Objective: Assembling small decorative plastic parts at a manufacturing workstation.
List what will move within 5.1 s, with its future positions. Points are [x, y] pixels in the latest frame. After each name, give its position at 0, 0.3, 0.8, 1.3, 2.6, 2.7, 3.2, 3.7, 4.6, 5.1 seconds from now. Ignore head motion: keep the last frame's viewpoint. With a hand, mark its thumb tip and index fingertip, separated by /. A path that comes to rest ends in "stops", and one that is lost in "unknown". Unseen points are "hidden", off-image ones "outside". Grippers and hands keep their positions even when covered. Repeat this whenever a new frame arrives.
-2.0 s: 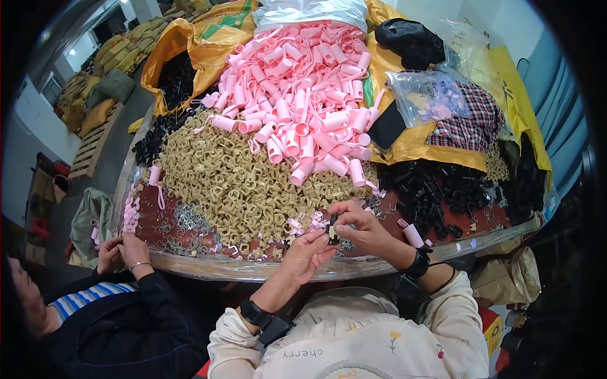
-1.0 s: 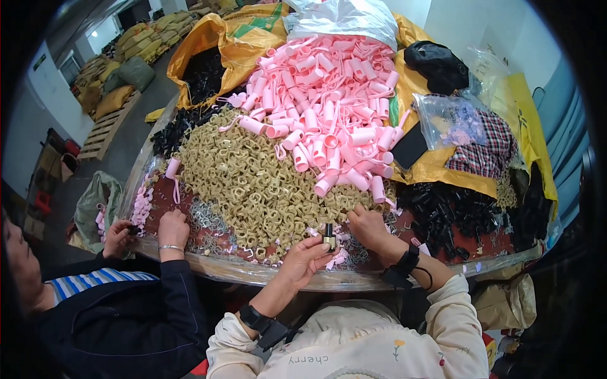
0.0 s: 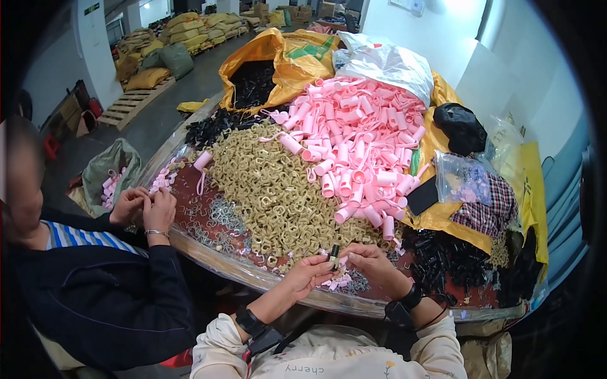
black plastic insert with tan ring: [333, 258] [336, 260] [341, 266] [343, 255] [336, 265] [336, 268] [342, 273] hidden hidden hidden
pink plastic sleeve with strap: [389, 227] [389, 227] [389, 227] [388, 225] [358, 266] [357, 269] [354, 275] [348, 280] [405, 285] [412, 293]
left hand: [328, 264]/[334, 259] [330, 265]/[336, 261] [336, 267]/[344, 265] [334, 259]/[341, 256] [336, 265]/[342, 257] [338, 267]/[342, 259] [336, 268]/[341, 263] [340, 272]/[343, 260] [344, 287]/[344, 267] [328, 282]/[329, 260]
right hand: [349, 256]/[341, 257] [345, 262]/[341, 260] [348, 269]/[349, 261] [389, 238]/[396, 223] [355, 279]/[349, 255] [353, 281]/[347, 256] [348, 283]/[345, 260] [342, 289]/[343, 260] [402, 295]/[410, 278] [377, 286]/[382, 273]

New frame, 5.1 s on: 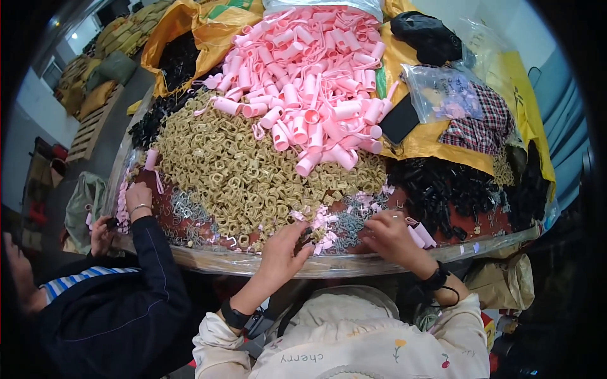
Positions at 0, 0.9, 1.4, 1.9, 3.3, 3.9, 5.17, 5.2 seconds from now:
black plastic insert: hidden [306, 227] [324, 241] [322, 245] [318, 229] [311, 218] [306, 226] [306, 226]
pink plastic sleeve with strap: [342, 157] [342, 157] [342, 157] [342, 157] [342, 157] [342, 157] [333, 226] [333, 227]
left hand: [310, 248]/[304, 223] [299, 240]/[298, 223] [314, 254]/[313, 234] [319, 255]/[323, 237] [314, 236]/[320, 226] [315, 222]/[326, 219] [307, 227]/[310, 216] [307, 228]/[310, 217]
right hand: [369, 238]/[371, 223] [326, 241]/[322, 226] [322, 252]/[320, 239] [350, 236]/[351, 227] [326, 243]/[322, 234] [323, 224]/[323, 215] [329, 245]/[318, 221] [329, 246]/[318, 222]

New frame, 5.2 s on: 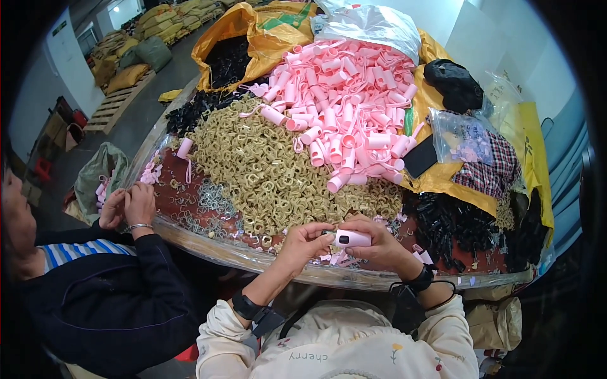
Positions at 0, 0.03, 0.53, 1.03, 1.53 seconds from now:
black plastic insert: [329, 235] [329, 235] [338, 246] hidden hidden
pink plastic sleeve with strap: [354, 239] [354, 240] [353, 250] [363, 268] [390, 267]
left hand: [331, 236]/[334, 227] [331, 236]/[334, 228] [337, 248]/[337, 229] [357, 270]/[353, 238] [384, 266]/[379, 243]
right hand: [349, 254]/[342, 232] [348, 254]/[342, 232] [345, 264]/[340, 232] [358, 290]/[354, 254] [384, 274]/[399, 239]

